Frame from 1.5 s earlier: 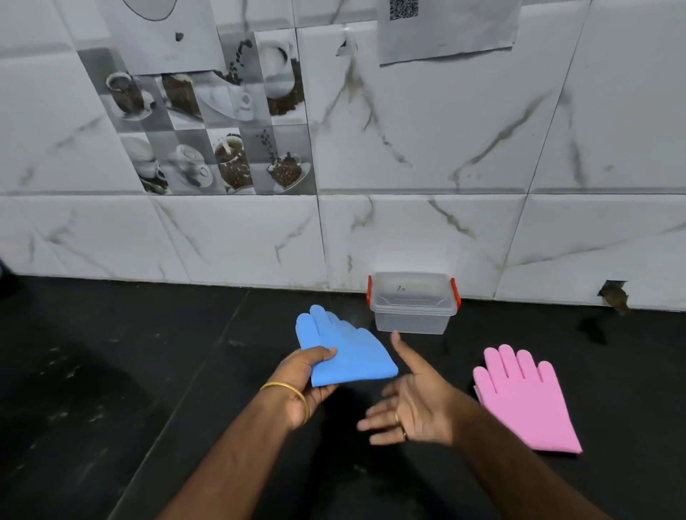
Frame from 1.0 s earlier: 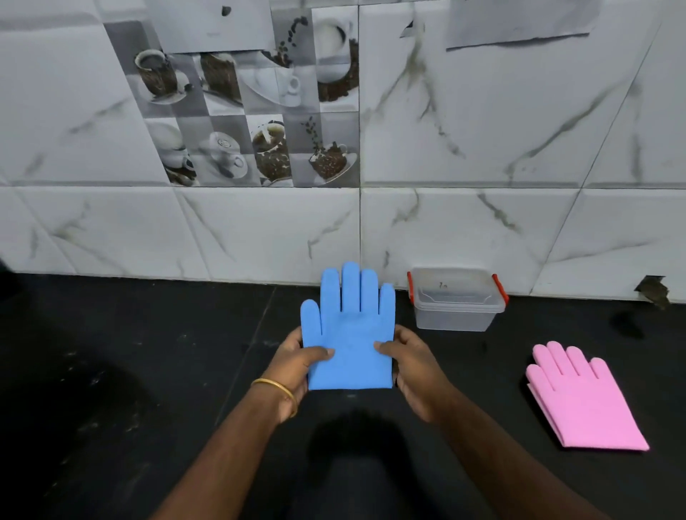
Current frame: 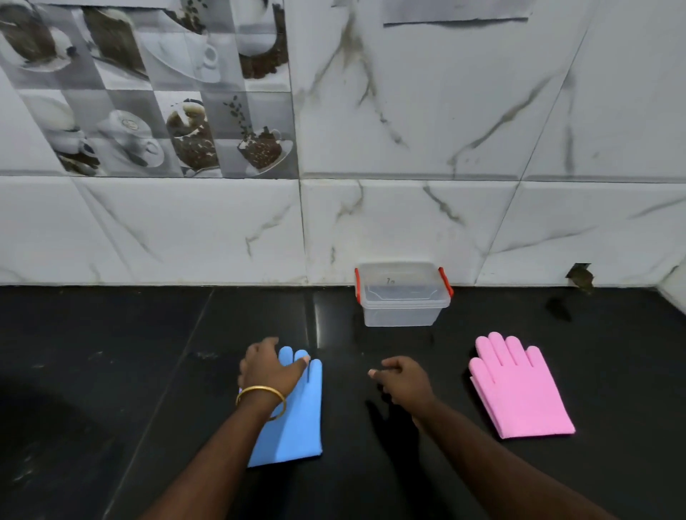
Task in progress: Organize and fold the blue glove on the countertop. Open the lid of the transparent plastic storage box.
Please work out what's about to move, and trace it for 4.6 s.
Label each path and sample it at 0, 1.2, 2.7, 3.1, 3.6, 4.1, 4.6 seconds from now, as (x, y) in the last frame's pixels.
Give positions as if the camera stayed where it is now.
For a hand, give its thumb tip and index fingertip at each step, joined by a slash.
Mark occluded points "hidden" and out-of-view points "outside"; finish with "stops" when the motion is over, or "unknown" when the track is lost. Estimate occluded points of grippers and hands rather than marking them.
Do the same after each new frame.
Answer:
blue rubber glove: (292, 413) (278, 401) stops
clear plastic box with red latches: (402, 303) (397, 340) (407, 398) stops
clear plastic lid: (402, 284) (399, 318) (408, 380) stops
left hand: (307, 357)/(274, 342) (383, 316)/(350, 293) (352, 362)/(347, 377) (339, 355)/(324, 366) (416, 427)/(409, 335) (413, 426)/(408, 341) (409, 427)/(403, 343)
right hand: (369, 373)/(381, 367) (416, 317)/(436, 297) (376, 381)/(377, 344) (377, 380)/(377, 344) (453, 351)/(467, 336) (471, 359)/(463, 373) (450, 393)/(452, 396)

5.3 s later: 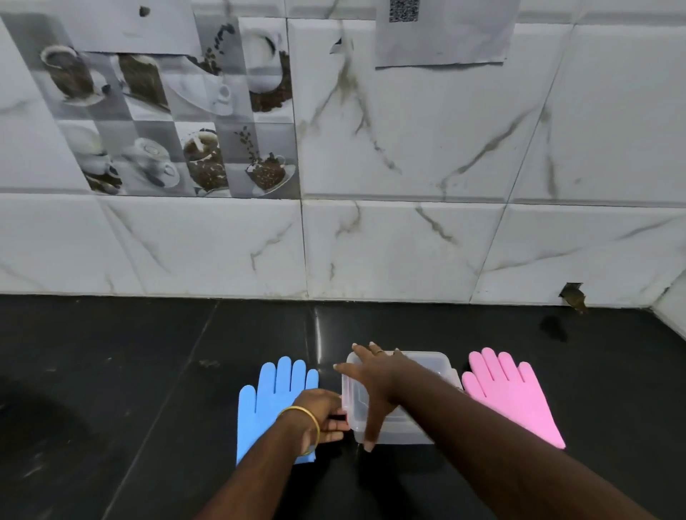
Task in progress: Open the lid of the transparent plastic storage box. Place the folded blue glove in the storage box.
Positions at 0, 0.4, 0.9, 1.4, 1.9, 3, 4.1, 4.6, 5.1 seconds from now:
blue rubber glove: (272, 407) (272, 407) (272, 407) (272, 407) (272, 407) (272, 407) (278, 417) (272, 417) (252, 360)
clear plastic lid: (401, 391) (401, 392) (401, 395) (406, 388) (428, 274) (390, 340) stops
left hand: (339, 404)/(352, 405) (347, 403)/(348, 403) (347, 407)/(347, 406) (340, 409)/(343, 409) (366, 312)/(372, 325) (335, 317)/(347, 342) (264, 405)/(228, 394) (269, 415)/(261, 408) (257, 351)/(263, 346)
right hand: (369, 441)/(336, 362) (368, 439)/(337, 374) (366, 441)/(337, 376) (380, 426)/(349, 359) (440, 286)/(456, 209) (434, 349)/(427, 347) (305, 358)/(304, 352) (275, 454)/(316, 418) (290, 388)/(273, 423)

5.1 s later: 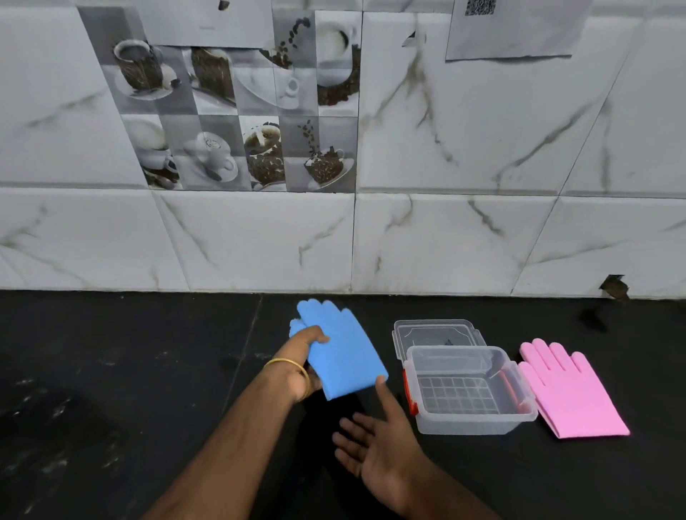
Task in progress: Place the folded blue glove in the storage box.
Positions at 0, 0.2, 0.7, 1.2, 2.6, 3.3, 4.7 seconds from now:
blue rubber glove: (341, 350) (364, 311) (472, 309) (617, 302) (506, 366) (506, 380) (496, 389)
left hand: (332, 342)/(333, 338) (351, 313)/(357, 307) (364, 345)/(424, 348) (420, 294)/(458, 287) (441, 355)/(464, 367) (456, 369)/(438, 386) (455, 409)/(455, 376)
right hand: (373, 377)/(348, 413) (393, 313)/(373, 314) (431, 301)/(426, 299) (501, 298)/(484, 297) (470, 384)/(466, 361) (471, 395)/(465, 371) (481, 382)/(466, 372)

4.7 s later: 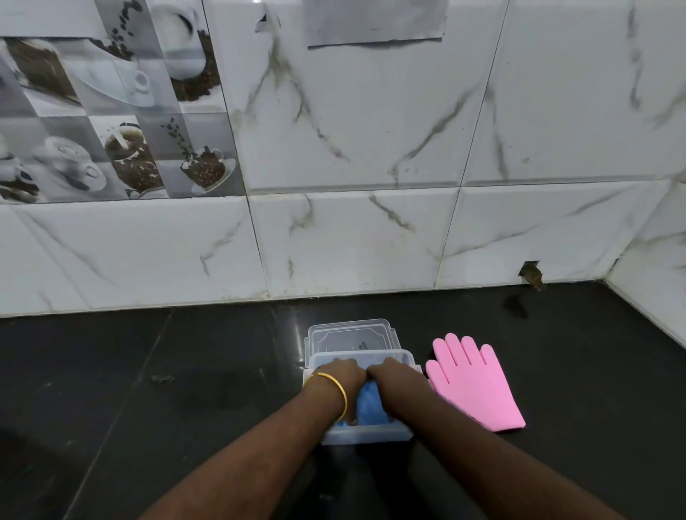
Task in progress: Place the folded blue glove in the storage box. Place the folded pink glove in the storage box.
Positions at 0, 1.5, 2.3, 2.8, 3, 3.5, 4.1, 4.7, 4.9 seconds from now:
blue rubber glove: (368, 402) (367, 407) (363, 419) stops
pink rubber glove: (475, 386) (475, 386) (494, 383) (493, 379) (493, 355) (482, 320) (376, 308) (361, 374) (362, 384)
left hand: (348, 419)/(356, 383) (346, 426)/(356, 386) (505, 441)/(488, 406) (503, 403)/(491, 396) (494, 372)/(488, 367) (522, 332)/(515, 317) (410, 369)/(436, 386) (332, 343)/(353, 343) (336, 362)/(355, 362)
right hand: (379, 387)/(369, 376) (378, 394)/(365, 385) (532, 387)/(511, 378) (530, 401)/(535, 390) (527, 386)/(517, 397) (520, 297)/(483, 295) (388, 293)/(372, 273) (384, 361)/(392, 352) (395, 378)/(403, 360)

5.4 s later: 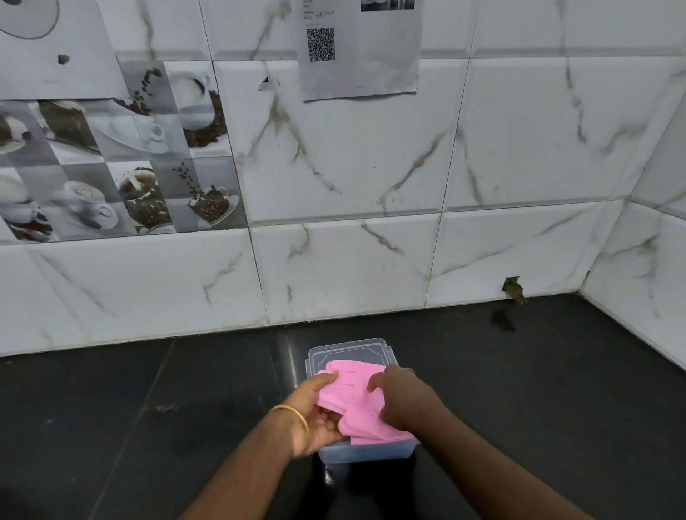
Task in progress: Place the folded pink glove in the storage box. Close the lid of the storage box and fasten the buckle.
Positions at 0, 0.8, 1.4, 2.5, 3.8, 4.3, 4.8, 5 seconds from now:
pink rubber glove: (362, 401) (369, 412) (364, 417) (361, 420) (362, 413) stops
clear plastic lid: (349, 354) (349, 354) (349, 354) (349, 354) (349, 321) (361, 345) (366, 403) (365, 407)
left hand: (345, 380)/(352, 399) (350, 437)/(362, 391) (347, 438)/(358, 391) (345, 403)/(347, 392) (291, 304)/(310, 323) (314, 351)/(306, 347) (318, 408)/(309, 413) (316, 409)/(306, 416)
right hand: (382, 407)/(366, 385) (393, 422)/(369, 392) (371, 403)/(358, 394) (383, 430)/(354, 395) (385, 313)/(389, 309) (406, 337)/(419, 328) (416, 396)/(417, 387) (414, 398)/(417, 388)

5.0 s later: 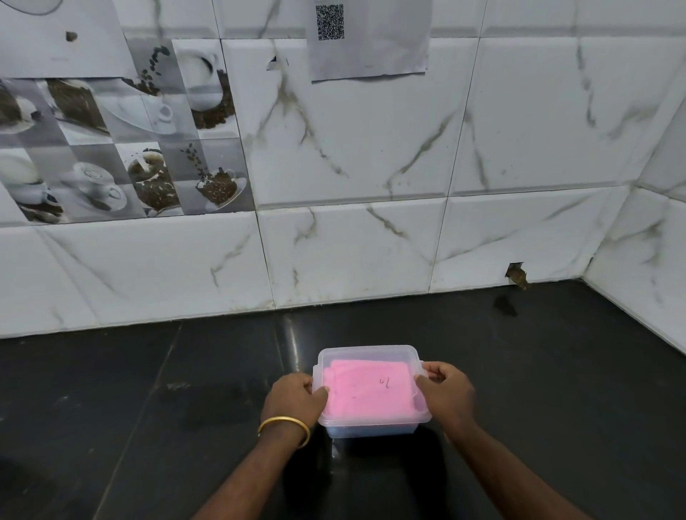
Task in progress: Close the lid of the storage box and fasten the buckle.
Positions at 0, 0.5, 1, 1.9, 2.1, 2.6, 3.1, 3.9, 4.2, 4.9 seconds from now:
clear plastic box with red latches: (371, 403) (371, 403) (371, 403) (371, 403) (371, 403) (335, 405) (334, 401) (335, 400) (337, 399) (329, 399)
clear plastic lid: (371, 385) (370, 385) (366, 385) (366, 386) (366, 385) (334, 388) (331, 385) stops
left hand: (324, 386)/(314, 392) (366, 380)/(345, 338) (365, 381)/(344, 342) (364, 383)/(344, 344) (342, 366)/(318, 338) (311, 381)/(292, 395) (290, 363)/(276, 375) (339, 429)/(337, 345) (355, 429)/(346, 366) (355, 422)/(339, 365)
right hand: (419, 377)/(421, 367) (374, 372)/(380, 337) (372, 373)/(377, 341) (371, 374)/(375, 342) (372, 373)/(376, 342) (339, 374)/(344, 344) (334, 372)/(339, 341) (340, 369)/(359, 332) (370, 370)/(371, 398) (375, 368)/(385, 385)

